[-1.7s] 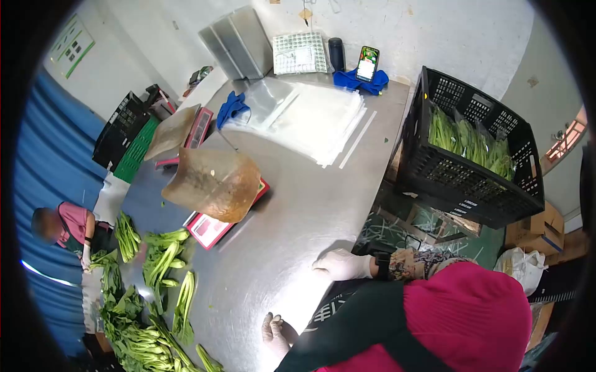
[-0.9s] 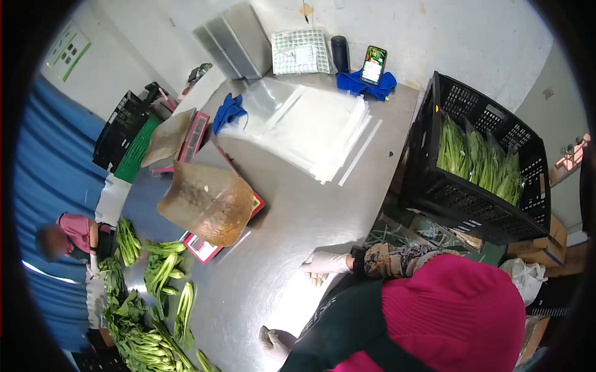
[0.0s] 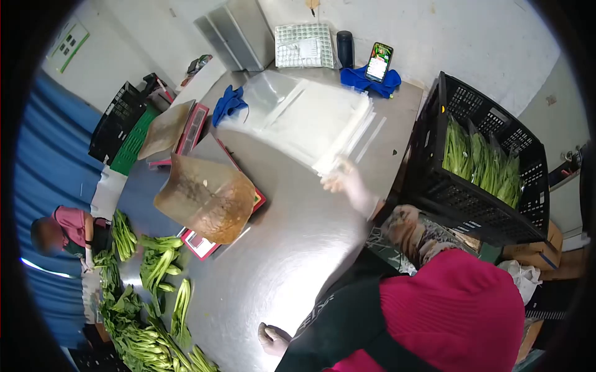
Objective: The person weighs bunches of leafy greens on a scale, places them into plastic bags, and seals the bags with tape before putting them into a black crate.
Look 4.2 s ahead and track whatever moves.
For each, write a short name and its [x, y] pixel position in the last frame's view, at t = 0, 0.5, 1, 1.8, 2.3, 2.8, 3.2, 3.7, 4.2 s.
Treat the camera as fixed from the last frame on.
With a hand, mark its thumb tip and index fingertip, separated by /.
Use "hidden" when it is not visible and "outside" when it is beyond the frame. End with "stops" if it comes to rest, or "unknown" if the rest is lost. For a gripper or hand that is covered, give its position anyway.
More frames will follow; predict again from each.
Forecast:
bunch of leafy greens: [202, 360] [202, 360] [202, 360] [202, 360] [202, 360] [202, 360] outside outside [228, 338]
left hand: [266, 330]/[261, 326] [267, 330]/[262, 325] [267, 331]/[263, 327] [267, 328]/[265, 324] [265, 328]/[263, 324] [238, 344]/[230, 341] [207, 359]/[195, 360] [212, 365]/outside [221, 348]/[210, 334]
right hand: [330, 178]/[332, 161] [372, 108]/[385, 97] [362, 118]/[362, 113] [352, 102]/[342, 107] [372, 95]/[389, 90] [327, 180]/[321, 177] [293, 267]/[290, 268] [296, 260]/[294, 263] [239, 357]/[220, 325]

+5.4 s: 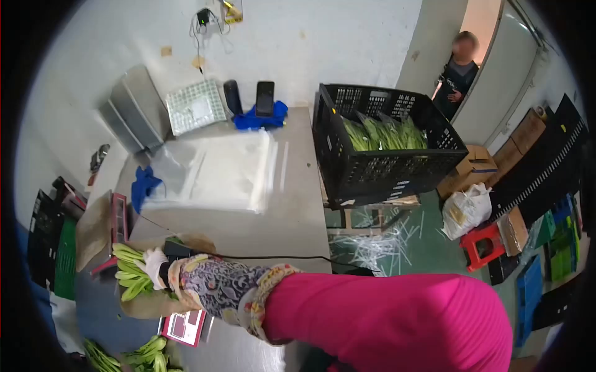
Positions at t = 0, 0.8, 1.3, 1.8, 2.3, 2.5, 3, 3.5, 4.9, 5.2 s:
curved brown weighing sheet: [158, 293] [158, 293] [158, 293] [158, 293] [158, 293] [158, 293] [158, 293] [158, 293] [313, 220] [346, 211]
bunch of leafy greens: hidden [159, 273] [159, 273] [159, 273] [159, 273] [159, 273] [159, 273] [159, 273] [310, 216] [343, 206]
single leafy stalk: hidden hidden outside outside outside outside [164, 354] [163, 295] hidden hidden

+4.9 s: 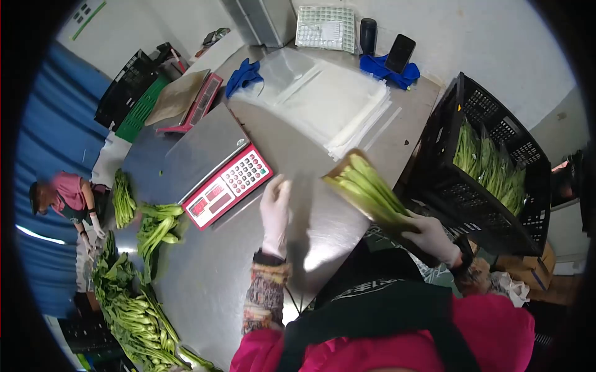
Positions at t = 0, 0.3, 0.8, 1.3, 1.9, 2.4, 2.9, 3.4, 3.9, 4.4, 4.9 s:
curved brown weighing sheet: [371, 197] [406, 212] [407, 194] [398, 188] [393, 184] [376, 160] [346, 171] [293, 233] [307, 241] [205, 351] [219, 259]
bunch of leafy greens: [372, 191] [409, 205] [409, 189] [401, 182] [395, 179] [375, 153] [331, 167] [268, 229] [282, 236] [243, 305] [230, 285]
clear plastic bag: hidden [318, 99] [333, 92] [327, 97] [325, 101] [336, 144] [364, 174] [322, 229] [321, 244] [226, 335] [238, 297]
white tape backing strip: hidden hidden hidden hidden hidden hidden hidden hidden [393, 218] [236, 239] [293, 256]
left hand: [288, 183]/[284, 176] [342, 126]/[329, 117] [331, 98]/[328, 97] [339, 115]/[333, 112] [325, 117]/[324, 117] [359, 139]/[360, 135] [307, 195]/[303, 178] [299, 251]/[303, 233] [329, 279]/[318, 260] [219, 324]/[203, 309] unknown
right hand: [405, 236]/[397, 215] [423, 255]/[426, 235] [436, 236]/[438, 216] [433, 230]/[433, 208] [429, 226]/[428, 205] [399, 191]/[394, 175] [387, 203]/[379, 194] [336, 253]/[320, 235] [381, 239]/[368, 229] [231, 318]/[206, 301] unknown

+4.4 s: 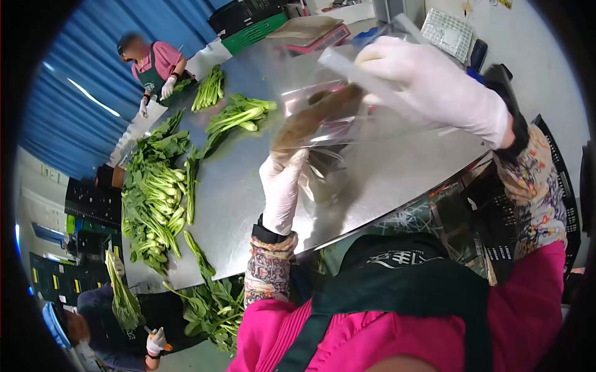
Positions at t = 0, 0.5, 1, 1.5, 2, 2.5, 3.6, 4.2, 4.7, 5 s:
curved brown weighing sheet: [317, 119] [334, 82] [343, 63] stops
bunch of leafy greens: [321, 167] [300, 165] [290, 164] [297, 170] [298, 174] [296, 180] [329, 205] [329, 199] [333, 195] [345, 193]
clear plastic bag: [331, 135] [320, 160] [316, 171] [325, 182] [327, 187] [325, 191] [332, 210] [335, 206] [336, 200] [346, 198]
white tape backing strip: [372, 86] [384, 149] [387, 189] [389, 185] [387, 202] [389, 199] hidden hidden hidden hidden

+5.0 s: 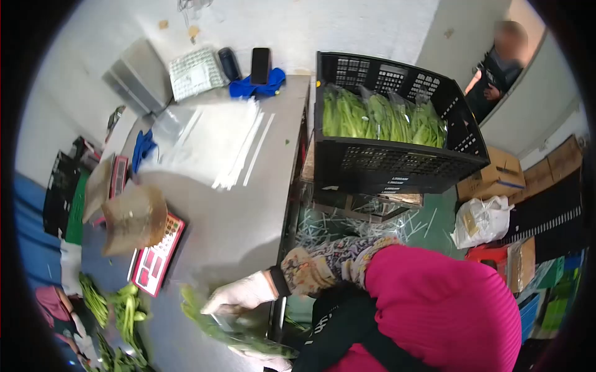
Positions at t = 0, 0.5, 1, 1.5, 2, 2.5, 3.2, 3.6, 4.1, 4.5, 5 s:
clear bag of leafy greens: [428, 124] [428, 124] [439, 118] [433, 117] [435, 112] [435, 112] [435, 112] [433, 123] [439, 118] [440, 109] [437, 116]
bunch of leafy greens: [228, 324] [299, 140] [269, 213] [238, 181] [229, 193] [237, 199] [299, 89] [351, 57] [409, 22] [376, 97] [354, 113]
clear plastic bag: [233, 325] [295, 143] [270, 209] [235, 176] [226, 188] [235, 193] [299, 87] [349, 57] [406, 21] [374, 95] [351, 113]
left hand: [255, 341]/[238, 342] [280, 220]/[255, 214] [258, 187]/[219, 189] [233, 194]/[206, 194] [224, 200]/[203, 202] [238, 195]/[200, 197] [287, 90]/[260, 87] [335, 49]/[310, 43] [384, 18]/[372, 14] [355, 79]/[347, 83] [277, 191]/[264, 193]
right hand: [207, 311]/[222, 310] [394, 82]/[394, 121] [421, 142]/[420, 138] [408, 144]/[409, 142] [377, 119]/[371, 118] [355, 124]/[342, 115] [469, 73]/[468, 70] [426, 149]/[415, 144] [433, 150]/[430, 150] [431, 130]/[422, 123] [410, 136]/[399, 131]

